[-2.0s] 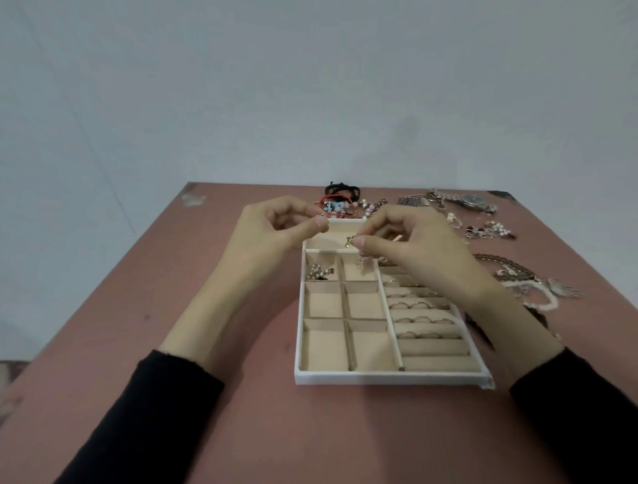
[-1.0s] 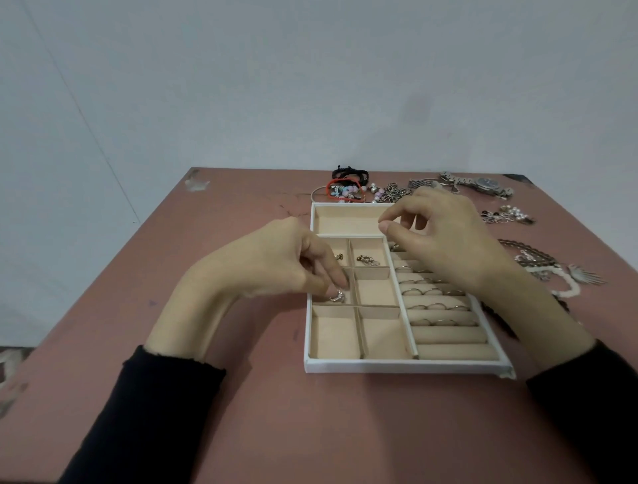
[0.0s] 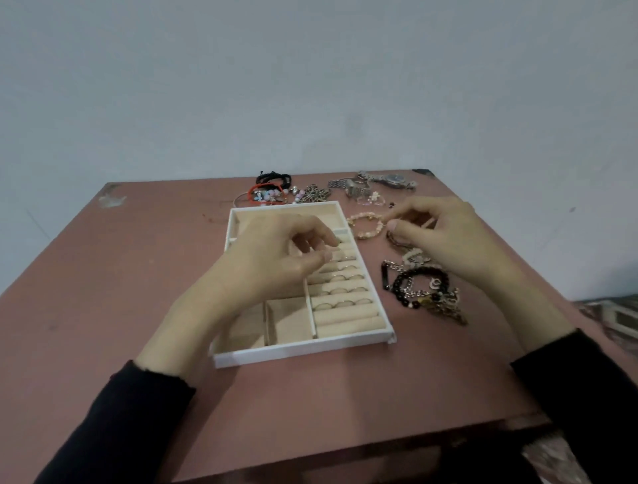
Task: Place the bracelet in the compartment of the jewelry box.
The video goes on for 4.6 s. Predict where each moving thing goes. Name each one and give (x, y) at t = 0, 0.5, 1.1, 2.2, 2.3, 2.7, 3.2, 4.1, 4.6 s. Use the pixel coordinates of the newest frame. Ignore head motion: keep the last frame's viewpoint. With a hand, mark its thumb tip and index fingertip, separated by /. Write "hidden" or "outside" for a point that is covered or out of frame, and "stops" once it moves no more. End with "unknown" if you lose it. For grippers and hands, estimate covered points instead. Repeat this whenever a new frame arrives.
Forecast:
black bead bracelet: (420, 286) (450, 283) (449, 267) (427, 250) (424, 247) (403, 232) (375, 228) (226, 320) (242, 324)
silver heart earring: (436, 283) (436, 283) (436, 283) (439, 283) (444, 283) (450, 255) (417, 243) (302, 243) (300, 242)
left hand: (331, 254)/(340, 249) (439, 299)/(433, 289) (429, 256)/(431, 259) (429, 213)/(428, 216) (428, 211)/(426, 215) (407, 192)/(409, 189) (378, 189)/(384, 186) (233, 280)/(254, 274) (243, 316)/(256, 310)
right hand: (387, 222)/(380, 222) (466, 269)/(448, 271) (448, 294)/(452, 280) (445, 293)/(451, 287) (446, 291)/(449, 280) (456, 256)/(437, 243) (419, 240)/(405, 227) (301, 242)/(287, 229) (299, 243)/(284, 229)

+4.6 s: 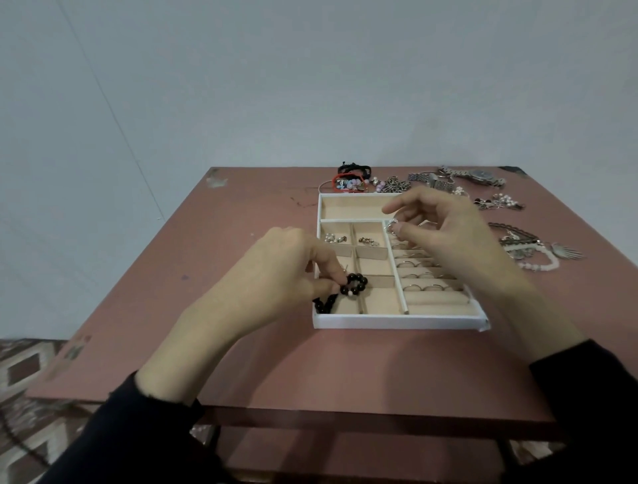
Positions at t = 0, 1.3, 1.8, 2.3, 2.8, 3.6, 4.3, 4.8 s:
black bead bracelet: (342, 291) (337, 306) (339, 299) stops
silver heart earring: (392, 227) (385, 230) (336, 259) (340, 269) (340, 269) hidden hidden hidden
gold chain bracelet: (544, 312) (544, 312) (544, 312) hidden hidden (536, 309) (553, 233) (546, 229)
silver chain bracelet with black plate: (497, 281) (497, 281) (497, 281) (497, 281) (497, 281) (497, 281) (497, 282) (489, 247)
left hand: (340, 285)/(352, 282) (349, 301)/(361, 300) (315, 218)/(328, 211) (338, 246)/(346, 240) (339, 244)/(349, 239) (517, 246)/(528, 247) (485, 270)/(483, 265) (493, 191)/(518, 190)
right hand: (392, 226)/(381, 212) (384, 228)/(378, 213) (336, 255)/(315, 242) (376, 244)/(354, 244) (375, 243)/(356, 239) (532, 317)/(545, 314) (562, 218)/(567, 218) (552, 213)/(563, 215)

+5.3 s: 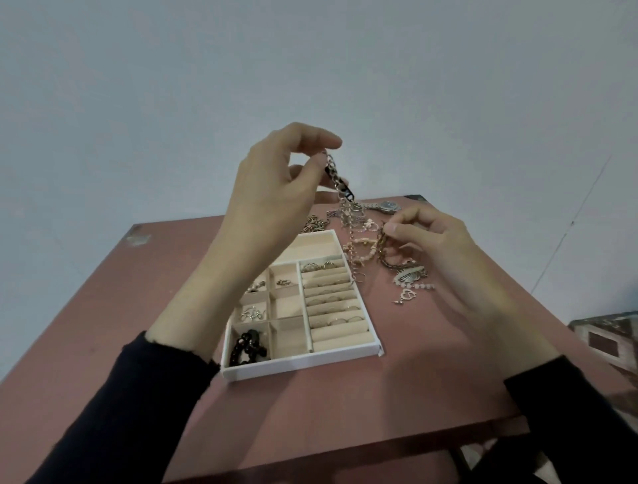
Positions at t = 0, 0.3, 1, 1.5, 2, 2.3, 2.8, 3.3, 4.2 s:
gold chain bracelet: (384, 250) (328, 254) (299, 271) (298, 277) (290, 328) (294, 335) stops
silver chain bracelet with black plate: (347, 205) (296, 216) (286, 322) (290, 339) (293, 346) stops
silver heart earring: (407, 294) (407, 294) (407, 294) (407, 294) (407, 294) (407, 294) (407, 294) (395, 287) (371, 272)
white bead bracelet: (414, 279) (414, 279) (414, 279) (414, 279) (414, 279) (414, 279) (414, 279) (423, 276) (422, 258)
left hand: (321, 150)/(343, 142) (268, 158)/(290, 145) (275, 279)/(291, 275) (287, 313)/(293, 294) (256, 292)/(274, 281) (256, 291)/(275, 279) (329, 272)/(340, 266) (425, 288)/(394, 279) (391, 256)/(385, 256)
right hand: (381, 229)/(387, 230) (330, 239)/(335, 239) (299, 258)/(304, 258) (298, 266)/(304, 267) (276, 315)/(285, 319) (280, 315)/(289, 327) (375, 262)/(370, 266) (431, 261)/(417, 260) (416, 242)/(418, 245)

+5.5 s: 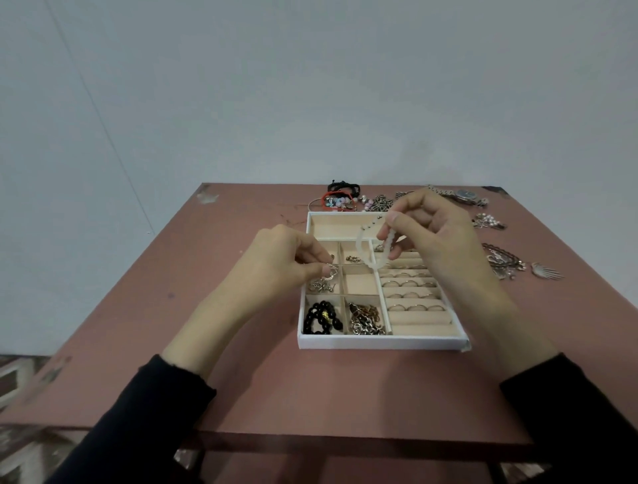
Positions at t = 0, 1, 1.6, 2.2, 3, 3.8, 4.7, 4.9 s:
white bead bracelet: (375, 242) (325, 301) (313, 317) (313, 315) (315, 320) (318, 317) (322, 314) (322, 314)
left hand: (333, 268)/(334, 263) (309, 237)/(315, 235) (308, 237)/(313, 234) (286, 234)/(301, 227) (289, 235)/(304, 229) (301, 236)/(311, 232) (504, 265)/(485, 258) (516, 274)/(484, 260)
right hand: (385, 215)/(385, 217) (342, 269)/(346, 269) (311, 305)/(309, 310) (302, 294)/(286, 295) (325, 314)/(319, 325) (336, 309)/(327, 322) (556, 250)/(529, 245) (567, 256)/(540, 247)

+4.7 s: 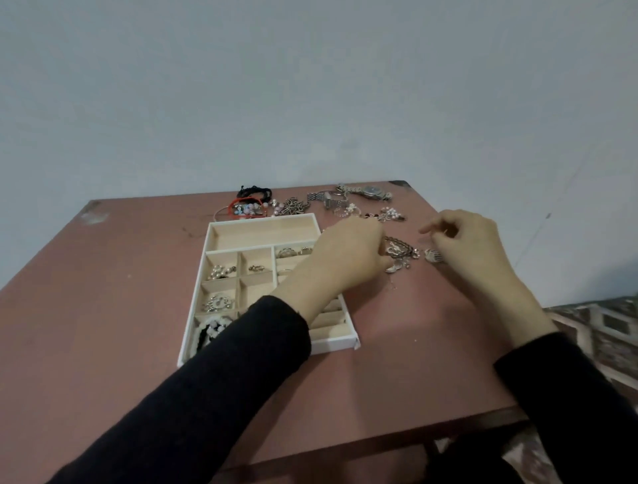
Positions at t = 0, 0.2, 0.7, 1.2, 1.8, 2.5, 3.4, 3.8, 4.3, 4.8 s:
silver wing-shaped earring: (397, 265) (398, 265) (402, 262) (321, 244) (260, 282) (256, 295) stops
silver wing-shaped earring: (433, 255) (433, 255) (428, 253) (389, 245) (275, 248) (251, 283) (262, 292) stops
pink crystal dangling earring: hidden hidden hidden hidden (404, 262) (404, 262) (404, 262) (404, 262) (403, 260) (414, 247)
left hand: (396, 256)/(382, 251) (409, 263)/(383, 253) (401, 260)/(395, 265) (339, 226)/(329, 239) (264, 284)/(261, 284) (229, 243)/(233, 246) (239, 240)/(248, 240) (354, 248)/(357, 244) (347, 239)/(350, 239) (345, 254)/(346, 250)
right hand: (440, 237)/(419, 234) (450, 241)/(430, 235) (427, 250)/(424, 249) (378, 228)/(377, 232) (266, 235)/(266, 239) (240, 268)/(240, 272) (266, 262)/(254, 264) (411, 227)/(393, 222) (399, 257)/(413, 263) (415, 227)/(413, 235)

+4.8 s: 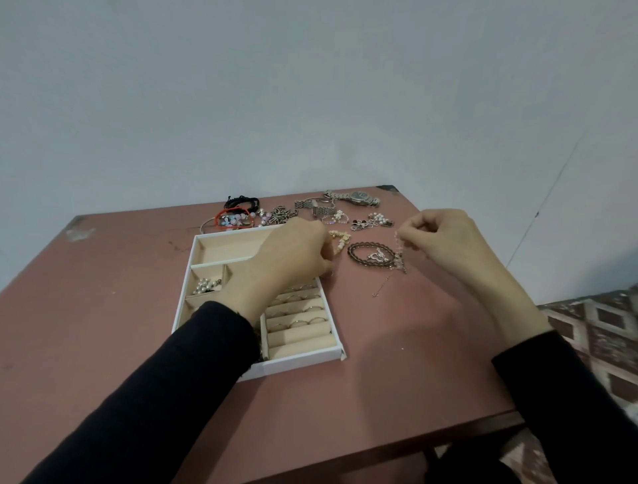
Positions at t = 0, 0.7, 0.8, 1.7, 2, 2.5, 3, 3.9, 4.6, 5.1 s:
pink crystal dangling earring: (399, 253) (375, 223) (372, 225) (277, 243) (233, 253) (232, 272) (230, 280) hidden hidden hidden
thin silver ring: (328, 273) (329, 274) (328, 274) (212, 266) (198, 269) (195, 268) (202, 277) (287, 303) (300, 336) (300, 337)
left hand: (331, 262)/(333, 258) (330, 277)/(327, 264) (332, 276)/(326, 261) (225, 263)/(216, 260) (211, 258)/(204, 255) (203, 256)/(198, 255) (212, 268)/(209, 267) (295, 297)/(295, 295) (301, 329)/(313, 329) (302, 323)/(316, 320)
right hand: (400, 233)/(397, 241) (379, 199)/(377, 202) (378, 203)/(376, 207) (280, 216)/(277, 218) (236, 225)/(234, 227) (232, 255)/(230, 261) (237, 246)/(236, 252) (287, 215)/(279, 217) (294, 216)/(284, 218) (308, 214)/(298, 215)

